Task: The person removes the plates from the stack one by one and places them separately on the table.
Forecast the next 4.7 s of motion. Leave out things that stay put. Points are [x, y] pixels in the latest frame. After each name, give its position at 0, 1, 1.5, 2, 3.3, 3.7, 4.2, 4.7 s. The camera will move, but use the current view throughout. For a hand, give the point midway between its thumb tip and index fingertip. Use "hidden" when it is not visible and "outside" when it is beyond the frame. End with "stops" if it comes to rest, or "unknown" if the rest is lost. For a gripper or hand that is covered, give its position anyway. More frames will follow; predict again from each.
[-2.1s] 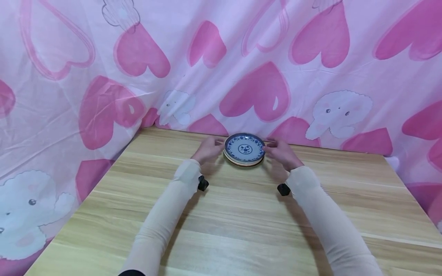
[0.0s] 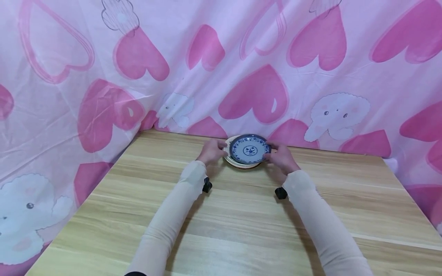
blue and white patterned plate: [250, 150] [253, 151] [257, 150] [262, 151] [282, 156] [286, 158] stops
right hand: [267, 149] [271, 151] [276, 151] [281, 151] [302, 157] [306, 160] stops

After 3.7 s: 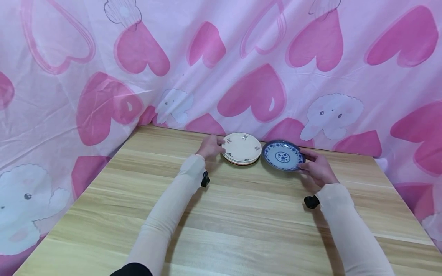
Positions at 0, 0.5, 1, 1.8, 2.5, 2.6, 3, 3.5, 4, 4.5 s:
right hand: [302, 158] [302, 160] [300, 160] [299, 160] [299, 159] [301, 159] [302, 154] [293, 145] [276, 145] [265, 146]

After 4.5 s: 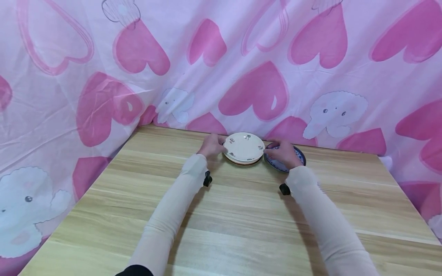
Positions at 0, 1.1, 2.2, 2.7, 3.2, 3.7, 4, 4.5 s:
cream plate with floral rim: [244, 146] [246, 147] [250, 148] [254, 148] [259, 149] [265, 151] [268, 152] [276, 155]
right hand: [267, 145] [263, 148] [268, 148] [272, 148] [278, 150] [283, 152] [287, 153] [295, 156]

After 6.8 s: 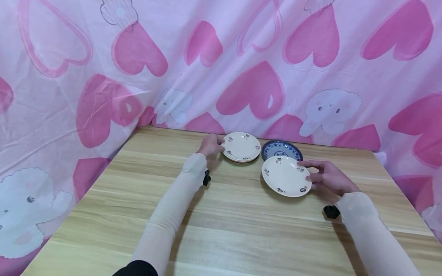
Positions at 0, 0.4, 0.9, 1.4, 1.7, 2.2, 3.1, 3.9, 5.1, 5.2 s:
cream plate with floral rim: [287, 176] [288, 181] [288, 187] [289, 192] stops
right hand: [305, 172] [304, 176] [304, 179] [303, 183] [303, 183] [301, 186] [301, 184] [299, 165] [274, 147] [271, 147]

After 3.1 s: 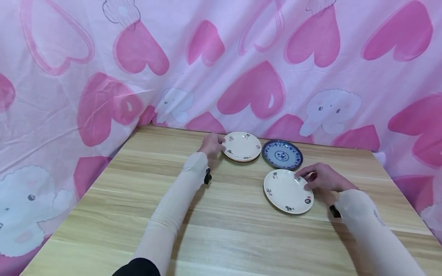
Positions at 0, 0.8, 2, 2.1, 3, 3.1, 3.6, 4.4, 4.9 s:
right hand: [301, 184] [300, 164] [274, 146] [271, 147] [260, 152] stops

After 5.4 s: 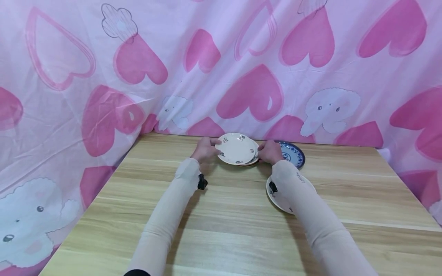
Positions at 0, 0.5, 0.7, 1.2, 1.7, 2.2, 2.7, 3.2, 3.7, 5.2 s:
cream plate with floral rim: [235, 149] [235, 149] [234, 149] [233, 148] [228, 148] [224, 147] [220, 148] [216, 148] [212, 148] [201, 149]
left hand: [221, 148] [221, 148] [220, 149] [218, 148] [213, 148] [210, 147] [205, 148] [201, 148] [196, 149] [185, 150]

